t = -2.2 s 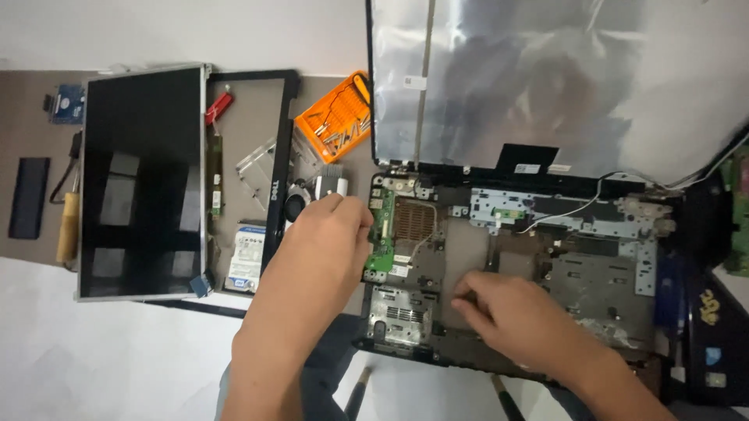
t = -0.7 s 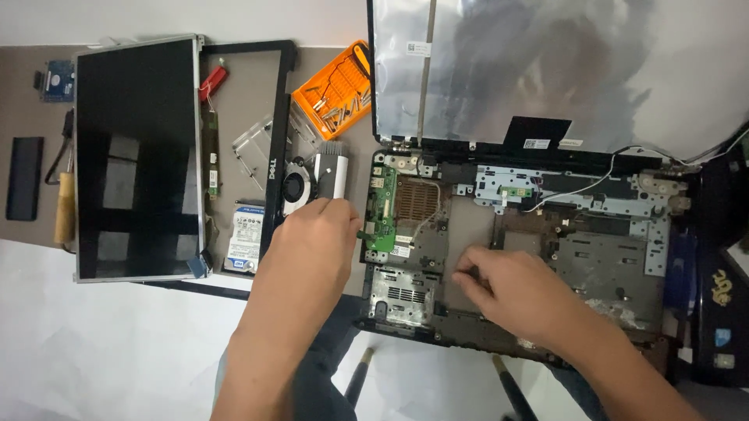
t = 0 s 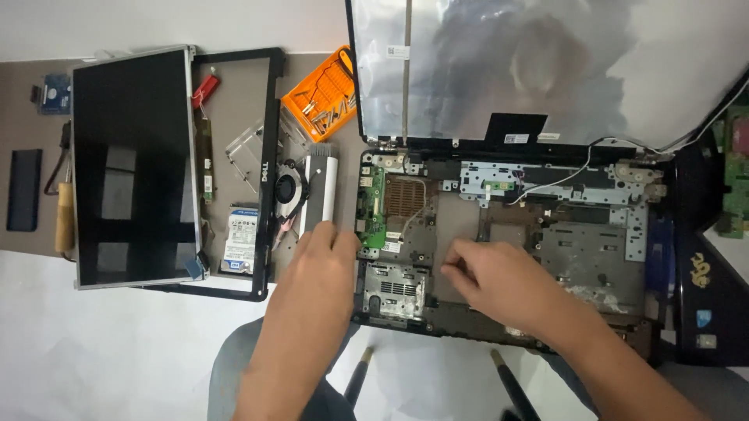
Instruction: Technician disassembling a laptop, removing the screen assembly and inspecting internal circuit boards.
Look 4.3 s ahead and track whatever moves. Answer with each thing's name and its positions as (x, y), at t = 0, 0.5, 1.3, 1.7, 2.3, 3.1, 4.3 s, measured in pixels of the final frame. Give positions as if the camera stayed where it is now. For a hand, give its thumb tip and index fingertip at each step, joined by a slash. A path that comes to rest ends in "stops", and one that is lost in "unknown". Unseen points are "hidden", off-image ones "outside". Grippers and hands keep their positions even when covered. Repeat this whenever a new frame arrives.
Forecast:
left hand: (334, 273)/(350, 251) (349, 235)/(336, 224) (348, 241)/(352, 204) (358, 242)/(346, 202) (352, 235)/(342, 228) (347, 244)/(336, 252) (349, 246)/(340, 250)

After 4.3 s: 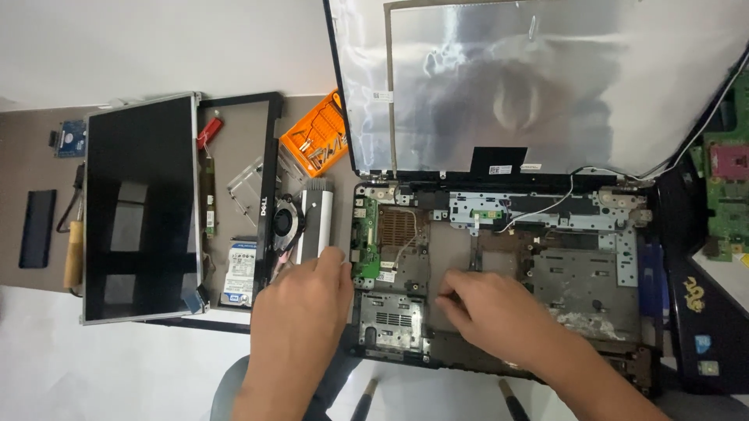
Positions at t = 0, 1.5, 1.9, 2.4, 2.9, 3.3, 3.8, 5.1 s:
slim metal screwdriver: hidden hidden (252, 205) (247, 193) (246, 202) (342, 202) hidden hidden
left hand: (338, 274)/(329, 279) (337, 270)/(334, 274) (238, 198)/(234, 197) (231, 187)/(231, 195) (276, 204)/(271, 198) (334, 210)/(332, 205) (342, 205)/(337, 203) (354, 191)/(341, 159)

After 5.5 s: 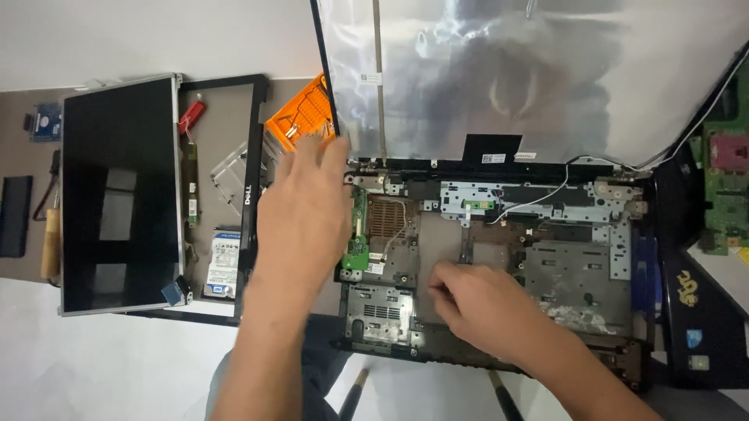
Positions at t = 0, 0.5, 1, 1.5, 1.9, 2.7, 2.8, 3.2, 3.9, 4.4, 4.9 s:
small green circuit board: (358, 232) (358, 232) (358, 232) (358, 232) (358, 232) (358, 232) (358, 232) (358, 232) (358, 232) (358, 232) (358, 216)
slim metal screwdriver: hidden hidden hidden hidden hidden hidden hidden (246, 164) (226, 169) (351, 318) (365, 302)
left hand: (346, 188)/(338, 151) (335, 176)/(321, 184) (336, 178)/(318, 197) (337, 177)/(319, 195) (342, 180)/(326, 165) (336, 177)/(329, 177) (333, 176)/(325, 174) (231, 158)/(227, 154) (250, 189)/(237, 185) (353, 248)/(330, 239) (357, 245)/(344, 246)
right hand: (440, 298)/(441, 295) (440, 298)/(442, 296) (441, 299)/(443, 297) (440, 299)/(442, 298) (442, 299)/(442, 298) (440, 298)/(443, 297) (441, 299)/(443, 297) (440, 298)/(442, 296) (439, 299)/(441, 297) (437, 306)/(440, 302) (455, 292)/(452, 301)

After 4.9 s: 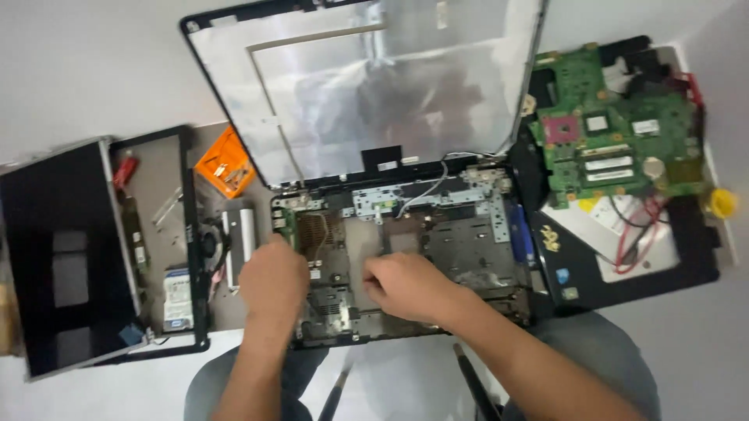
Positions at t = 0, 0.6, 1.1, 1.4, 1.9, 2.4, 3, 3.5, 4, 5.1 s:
small green circuit board: (288, 232) (292, 234) (326, 283) (349, 274) (416, 225) (418, 226) (423, 231) (416, 212) (418, 212) (407, 207)
white cleaning brush: (240, 243) (240, 243) (240, 243) (240, 243) (240, 243) (240, 243) (238, 233) (255, 228) (328, 213) (328, 209)
slim metal screwdriver: (307, 306) (310, 296) (329, 357) (354, 346) hidden hidden (334, 290) stops
left hand: (291, 257)/(280, 261) (292, 254)/(284, 261) (323, 294)/(316, 301) (354, 274)/(342, 277) (314, 236)/(302, 258) (317, 241)/(305, 247) (237, 266)/(220, 261) (243, 244)/(208, 223) (292, 227)/(283, 207) (319, 208)/(290, 207)
right hand: (373, 281)/(374, 289) (376, 281)/(377, 285) (344, 267)/(339, 289) (350, 251)/(343, 263) (420, 197)/(410, 205) (413, 196)/(397, 211) (418, 198)/(407, 207) (415, 193)/(411, 202) (411, 189)/(401, 193) (407, 195)/(410, 196)

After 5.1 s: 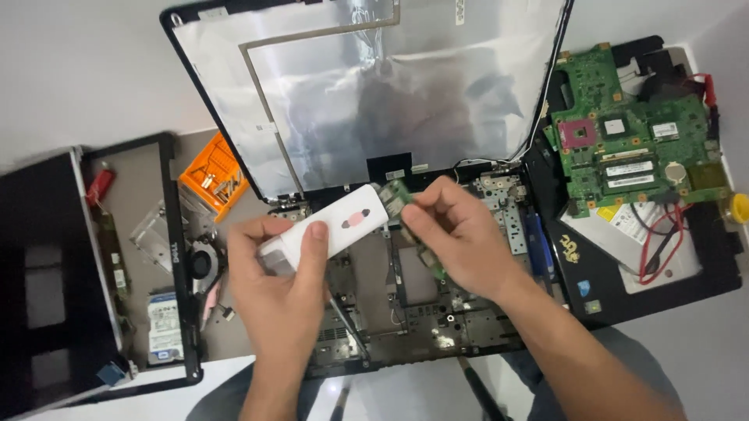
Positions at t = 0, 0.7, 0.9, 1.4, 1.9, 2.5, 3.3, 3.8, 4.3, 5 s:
small green circuit board: (414, 228) (439, 213) (427, 221) (415, 222) (441, 216) (431, 214) (434, 206) (435, 202) (433, 205) (445, 184)
white cleaning brush: (328, 232) (320, 232) (344, 234) (307, 269) (302, 267) (302, 279) (279, 268) (289, 283) (285, 275) (282, 280)
left hand: (319, 233)/(286, 231) (316, 235)/(286, 226) (344, 251)/(324, 239) (368, 264)/(374, 228) (389, 286)/(371, 249) (373, 302)/(369, 254) (351, 276)/(349, 237) (357, 287)/(356, 255) (351, 279)/(348, 248) (349, 288)/(338, 254)
right hand: (413, 214)/(416, 215) (442, 190)/(432, 195) (424, 206)/(412, 196) (401, 227)/(405, 215) (418, 222)/(420, 196) (407, 228)/(410, 211) (440, 187)/(426, 178) (440, 187)/(430, 173) (439, 189)/(425, 175) (453, 173)/(442, 164)

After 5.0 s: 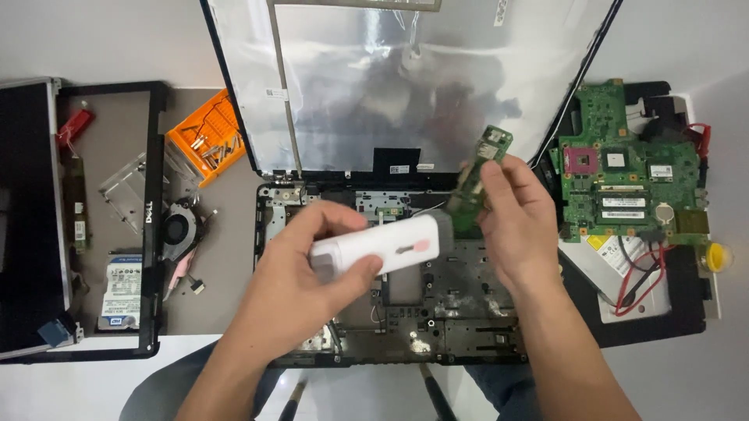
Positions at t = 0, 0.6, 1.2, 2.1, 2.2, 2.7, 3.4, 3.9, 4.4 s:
small green circuit board: (476, 181) (429, 213) (428, 225) (423, 218) (425, 215) (422, 233) (434, 237) (441, 229) (439, 231)
white cleaning brush: (380, 248) (368, 246) (341, 224) (391, 247) (409, 273) (361, 232) (380, 249) (330, 233) (292, 225)
left hand: (371, 273)/(363, 236) (376, 261)/(335, 198) (356, 242)/(311, 215) (394, 276)/(394, 233) (410, 297)/(410, 246) (375, 262)/(347, 219) (388, 288)/(357, 257) (344, 264)/(287, 238) (223, 200)/(249, 194)
right hand: (488, 171)/(476, 160) (443, 195)/(423, 190) (433, 197)/(405, 187) (444, 190)/(414, 177) (444, 192)/(412, 178) (434, 198)/(401, 188) (486, 176)/(407, 193) (520, 168)/(417, 192) (523, 167)/(411, 190)

